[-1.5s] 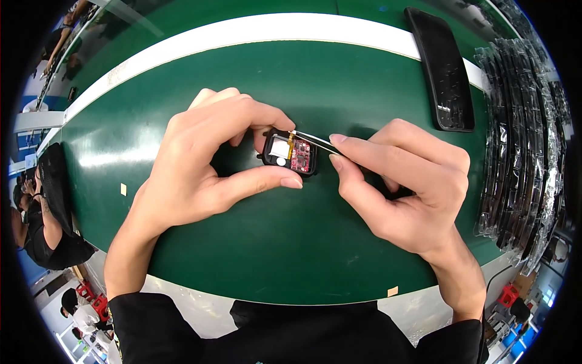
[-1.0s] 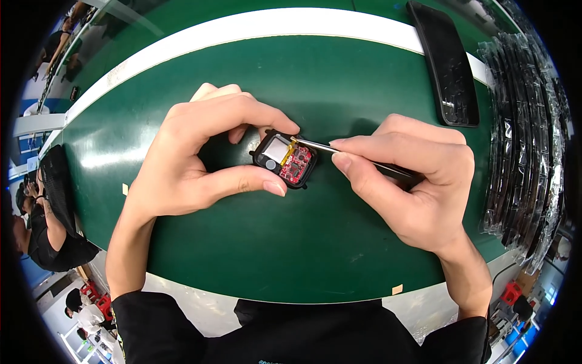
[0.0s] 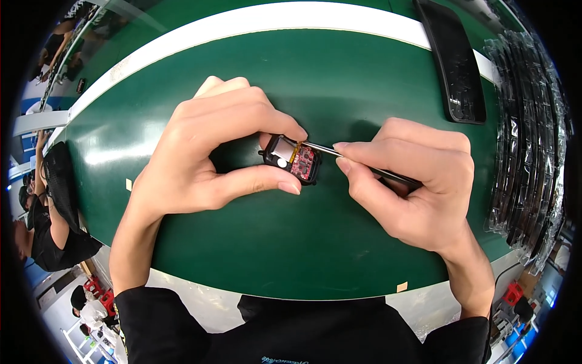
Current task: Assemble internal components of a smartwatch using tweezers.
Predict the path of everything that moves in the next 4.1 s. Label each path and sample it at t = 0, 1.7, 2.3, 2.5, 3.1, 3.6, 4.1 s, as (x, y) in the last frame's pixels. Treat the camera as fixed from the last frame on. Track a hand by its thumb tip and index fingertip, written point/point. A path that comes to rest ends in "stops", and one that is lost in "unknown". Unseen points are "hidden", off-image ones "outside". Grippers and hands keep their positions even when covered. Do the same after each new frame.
metal tweezers: (340, 154) (351, 113) (357, 110) (359, 110) (363, 108) (372, 91) (365, 102)
open black smartwatch case: (292, 159) (253, 137) (557, 241) (555, 245) stops
open black smartwatch case: hidden hidden hidden hidden hidden (217, 71) (287, 138)
left hand: (285, 199)/(289, 135) (262, 168)/(256, 110) (545, 250)/(559, 229) (543, 236)/(556, 227) (140, 33)/(129, 26) (232, 96)/(229, 26) (278, 168)/(296, 106)
right hand: (356, 161)/(345, 149) (347, 113)/(342, 99) (337, 116)/(347, 95) (319, 129)/(333, 106) (361, 110)/(359, 97) (379, 104)/(371, 93) (374, 116)/(370, 102)

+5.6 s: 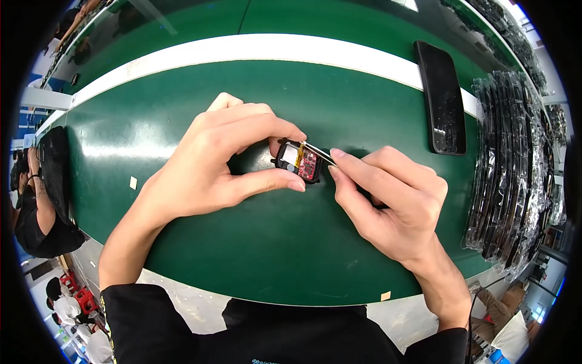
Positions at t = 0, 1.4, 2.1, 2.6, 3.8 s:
metal tweezers: (329, 159) (352, 161) (353, 156) (354, 153) (365, 140)
open black smartwatch case: (298, 160) (291, 169) (497, 177) (544, 225) (544, 225)
left hand: (290, 194)/(299, 139) (279, 199)/(287, 148) (456, 191)/(470, 111) (522, 211)/(544, 198) (103, 61)/(92, 59)
right hand: (344, 173)/(340, 154) (351, 165)/(350, 154) (354, 135)/(354, 140) (341, 142)/(336, 141) (360, 144)/(360, 133)

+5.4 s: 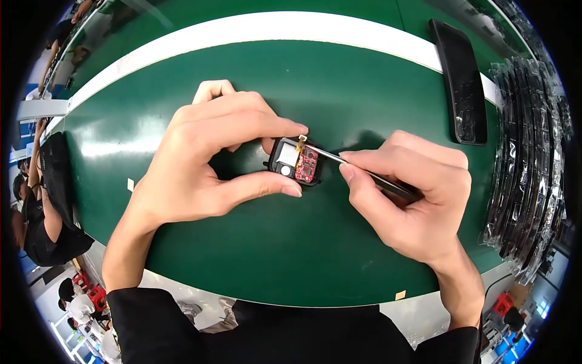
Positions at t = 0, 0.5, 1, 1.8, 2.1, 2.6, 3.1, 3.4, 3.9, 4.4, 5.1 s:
metal tweezers: (344, 162) (349, 155) (334, 156) (339, 166) (339, 165) (338, 166) (347, 160) (366, 152) (355, 128) (354, 130) (371, 133)
open black smartwatch case: (296, 161) (298, 157) (295, 157) (290, 165) (292, 165) (290, 166) (286, 159) (279, 159) (498, 37) (550, 93) (552, 104)
left hand: (282, 200)/(297, 135) (286, 197)/(294, 127) (274, 194)/(284, 128) (277, 205)/(287, 143) (277, 203)/(288, 145) (280, 206)/(290, 146) (273, 197)/(287, 141) (273, 184)/(283, 137) (493, 74)/(475, 15) unknown
right hand: (356, 170)/(352, 161) (361, 164)/(354, 149) (349, 164)/(343, 146) (351, 170)/(342, 160) (350, 172)/(341, 157) (349, 173)/(341, 161) (357, 170)/(353, 164) (357, 148)/(354, 136) (360, 136)/(351, 130) (354, 136)/(345, 128) (364, 136)/(362, 123)

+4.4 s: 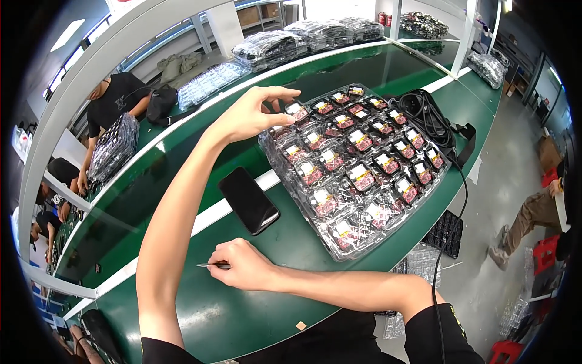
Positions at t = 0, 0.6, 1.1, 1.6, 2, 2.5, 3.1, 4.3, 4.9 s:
metal tweezers: (215, 265) (221, 261) (218, 262) (213, 246) (211, 255) (221, 266) (222, 275) stops
open black smartwatch case: hidden (98, 270) (100, 260) (133, 270) (202, 282) (195, 286) (200, 285) stops
left hand: (292, 121)/(298, 94) (142, 225)/(135, 217) (106, 262)/(102, 257) (178, 266)/(174, 249) (204, 292)/(200, 270) (215, 299)/(206, 276) (213, 301)/(203, 274) (210, 306)/(203, 279) (210, 305)/(203, 282)
right hand: (213, 267)/(213, 266) (219, 265)/(217, 260) (215, 266)/(215, 261) (205, 251)/(211, 249) (208, 259)/(211, 257) (221, 270)/(217, 265) (226, 276)/(219, 273) stops

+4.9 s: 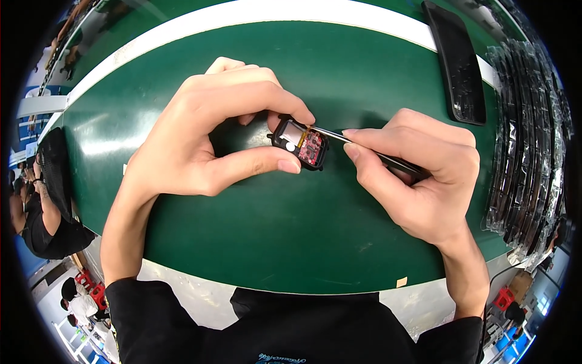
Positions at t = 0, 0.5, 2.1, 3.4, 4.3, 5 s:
metal tweezers: (351, 141) (349, 142) (366, 121) (375, 98) (378, 95) (382, 82)
left hand: (281, 180)/(296, 123) (281, 181)/(296, 123) (277, 162)/(291, 118) unknown
right hand: (362, 148)/(354, 135) (360, 148)/(352, 134) (358, 121)/(354, 109) (369, 99)/(366, 85) (374, 100)/(371, 92) (389, 92)/(381, 80)

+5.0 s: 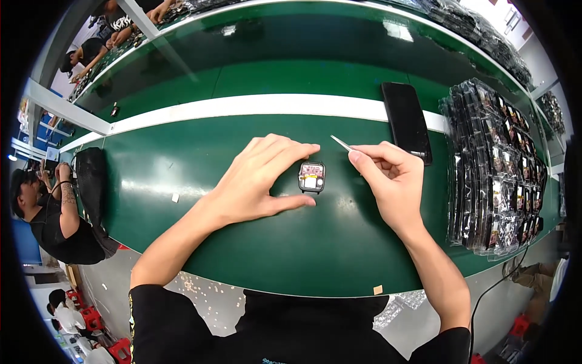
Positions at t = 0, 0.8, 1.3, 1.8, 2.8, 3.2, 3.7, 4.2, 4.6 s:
metal tweezers: (351, 150) (340, 180) (332, 182) (330, 181) (326, 187) stops
open black smartwatch case: (312, 177) (303, 184) (302, 184) (303, 182) (294, 189) stops
left hand: (304, 200)/(316, 147) (292, 203)/(305, 170) (289, 206)/(303, 169) (287, 203)/(297, 168) (284, 212)/(293, 174) stops
right hand: (355, 156)/(351, 149) (343, 181)/(341, 177) (337, 187)/(334, 179) (337, 187)/(329, 173) (334, 193)/(327, 184) stops

